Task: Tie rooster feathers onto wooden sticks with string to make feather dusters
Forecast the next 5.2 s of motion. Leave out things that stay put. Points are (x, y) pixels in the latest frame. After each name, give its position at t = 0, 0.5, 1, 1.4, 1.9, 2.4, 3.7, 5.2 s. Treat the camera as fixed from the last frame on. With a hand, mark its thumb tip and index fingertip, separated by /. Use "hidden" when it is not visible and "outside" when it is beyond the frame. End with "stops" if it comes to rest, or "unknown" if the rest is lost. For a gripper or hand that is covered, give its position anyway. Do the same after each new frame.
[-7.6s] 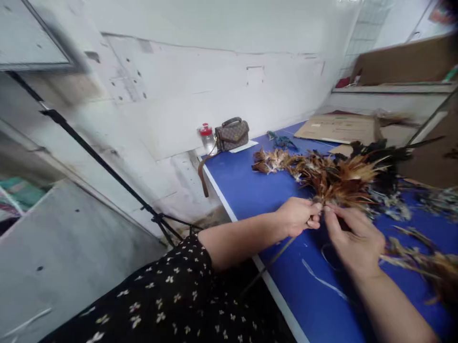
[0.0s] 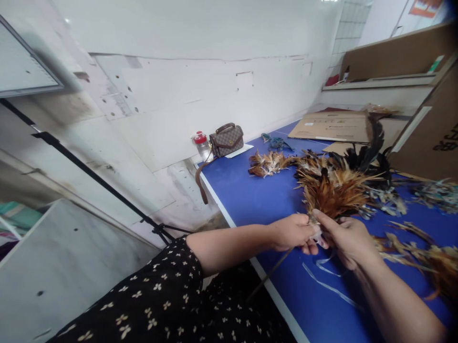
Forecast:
brown and black feather duster on a wooden stick: (333, 193) (329, 197) (328, 197) (327, 196) (310, 183) (305, 180) (358, 200) (332, 191)
white binding string: (324, 263) (323, 264) (323, 266) (322, 267) (319, 262) (305, 230) (331, 239) (319, 237)
left hand: (324, 230)/(322, 242) (320, 225)/(311, 233) (317, 233)/(309, 233) (315, 234)/(309, 229) (300, 217)/(298, 221) (298, 215)/(292, 222) (329, 221)/(318, 241) (312, 211)/(308, 222)

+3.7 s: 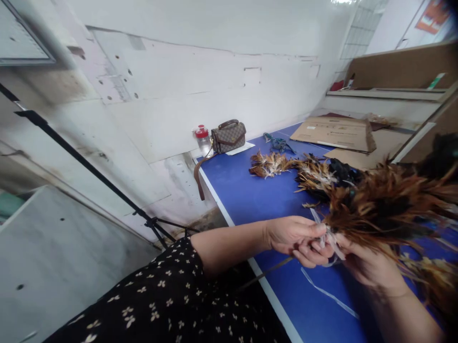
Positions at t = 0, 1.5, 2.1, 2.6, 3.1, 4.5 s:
brown and black feather duster on a wooden stick: (365, 212) (336, 200) (349, 195) (356, 197) (351, 195) (362, 193)
white binding string: (333, 248) (321, 244) (325, 261) (326, 262) (325, 262) (328, 259)
left hand: (334, 230)/(322, 249) (314, 217)/(309, 227) (322, 224)/(309, 233) (332, 218)/(317, 227) (333, 216)/(319, 229) (338, 215)/(320, 223)
right hand: (335, 237)/(342, 249) (320, 220)/(328, 231) (326, 228)/(328, 244) (325, 219)/(340, 233) (322, 221)/(332, 232) (329, 220)/(331, 223)

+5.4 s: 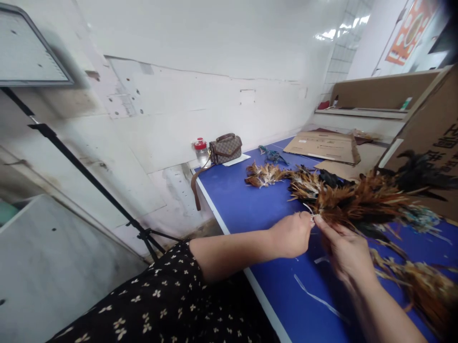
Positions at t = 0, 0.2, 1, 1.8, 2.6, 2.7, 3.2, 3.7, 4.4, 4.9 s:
brown and black feather duster on a wooden stick: (347, 205) (345, 203) (342, 198) (343, 198) (347, 200) (350, 197) (341, 191) (342, 196) stops
white binding string: (321, 259) (320, 259) (315, 255) (313, 262) (322, 269) (325, 268) (325, 265) (328, 258) (328, 262) (333, 268)
left hand: (312, 226)/(310, 228) (320, 223)/(312, 229) (315, 224)/(310, 231) (316, 229)/(311, 229) (318, 236)/(310, 239) (321, 234)/(316, 241) (320, 222)/(314, 229) (322, 222)/(311, 231) (320, 226)/(311, 228) (315, 229)/(311, 237)
right hand: (314, 220)/(317, 225) (316, 221)/(316, 228) (314, 218)/(320, 229) (310, 224)/(315, 224) (321, 229)/(318, 237) (320, 227)/(318, 230) (317, 222)/(315, 225) (312, 221)/(314, 223) (312, 220)/(310, 217) (316, 226)/(312, 226)

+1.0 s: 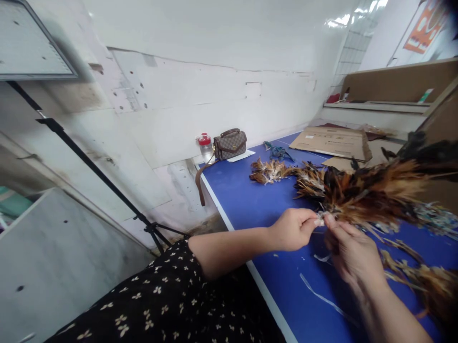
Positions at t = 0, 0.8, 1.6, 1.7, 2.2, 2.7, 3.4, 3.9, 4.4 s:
brown and black feather duster on a wooden stick: (354, 197) (356, 198) (361, 201) (364, 197) (354, 190) (355, 196) (357, 192) (359, 195) (355, 197)
white binding string: (323, 256) (321, 263) (332, 272) (334, 270) (334, 267) (338, 260) (337, 264) (343, 271) (334, 282)
left hand: (324, 224)/(318, 231) (324, 229)/(319, 229) (328, 237)/(319, 240) (332, 235)/(325, 242) (330, 223)/(323, 230) (333, 222)/(319, 231) (329, 226)/(319, 227) (325, 230)/(319, 238) (329, 223)/(323, 220)
right hand: (323, 218)/(328, 230) (319, 224)/(323, 224) (331, 230)/(327, 238) (330, 228)/(327, 230) (327, 222)/(323, 225) (321, 221)/(322, 222) (321, 220)/(318, 216) (326, 227)/(321, 226) (321, 220)/(321, 221)

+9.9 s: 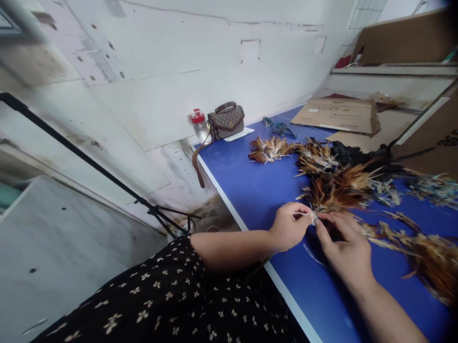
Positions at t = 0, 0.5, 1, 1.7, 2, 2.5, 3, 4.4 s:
brown and black feather duster on a wooden stick: (340, 192) (338, 210) (335, 207) (335, 208) (335, 207) (336, 209) (335, 208) (335, 202)
white binding string: (309, 215) (308, 221) (306, 220) (307, 223) (308, 223) (310, 225) (309, 227) (316, 226)
left hand: (314, 216)/(313, 216) (307, 228)/(307, 228) (309, 225)/(305, 231) (309, 225)/(307, 228) (308, 224)/(307, 228) (311, 226)/(309, 230) (311, 224)/(309, 230) (311, 232)/(303, 239)
right hand: (319, 222)/(320, 217) (311, 226)/(313, 230) (309, 229)/(308, 227) (312, 228)/(312, 230) (310, 227)/(308, 229) (312, 231)/(316, 235) (311, 232)/(315, 229) (327, 226)/(327, 232)

